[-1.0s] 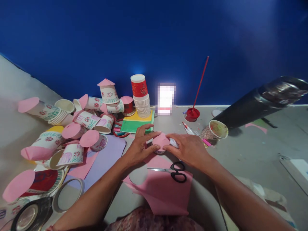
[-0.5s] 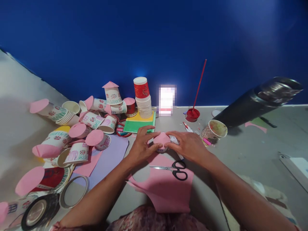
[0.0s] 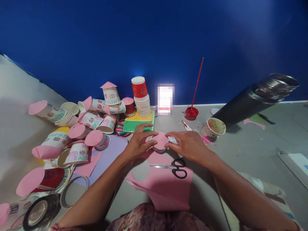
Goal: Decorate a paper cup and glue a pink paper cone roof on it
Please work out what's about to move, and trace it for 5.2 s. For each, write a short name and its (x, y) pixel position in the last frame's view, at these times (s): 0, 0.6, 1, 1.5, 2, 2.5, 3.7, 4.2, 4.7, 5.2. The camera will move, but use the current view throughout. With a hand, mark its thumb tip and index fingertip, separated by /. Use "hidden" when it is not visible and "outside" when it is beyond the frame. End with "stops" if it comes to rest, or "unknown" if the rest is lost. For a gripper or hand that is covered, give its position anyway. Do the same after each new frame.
decorated paper cup with pink cone roof: (160, 142) (160, 142) (160, 142) (160, 143) (160, 142) (160, 143) (161, 139) (139, 138) (123, 147) (136, 149)
small white glue bottle: (172, 140) (172, 140) (171, 140) (173, 140) (175, 135) (176, 133) (180, 129) (178, 129) (173, 132) (175, 133)
left hand: (157, 141)/(159, 134) (159, 145)/(160, 134) (159, 143)/(159, 133) (157, 137)/(158, 133) (155, 134)/(156, 133) (156, 132)/(156, 137) (162, 149)/(158, 123) (130, 140)/(144, 123) (111, 143)/(125, 133) (137, 147)/(128, 135)
right hand: (166, 143)/(166, 136) (165, 144)/(165, 135) (165, 144)/(164, 135) (166, 142)/(165, 135) (167, 136)/(167, 130) (168, 133)/(168, 130) (171, 129)/(171, 127) (171, 131)/(169, 128) (168, 134)/(167, 134) (169, 136)/(169, 134)

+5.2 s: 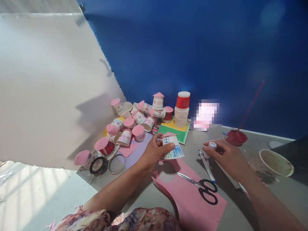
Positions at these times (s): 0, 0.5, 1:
decorated paper cup with pink cone roof: (171, 146) (145, 133) hidden
left hand: (175, 143)/(165, 134) (146, 138)/(135, 122) unknown

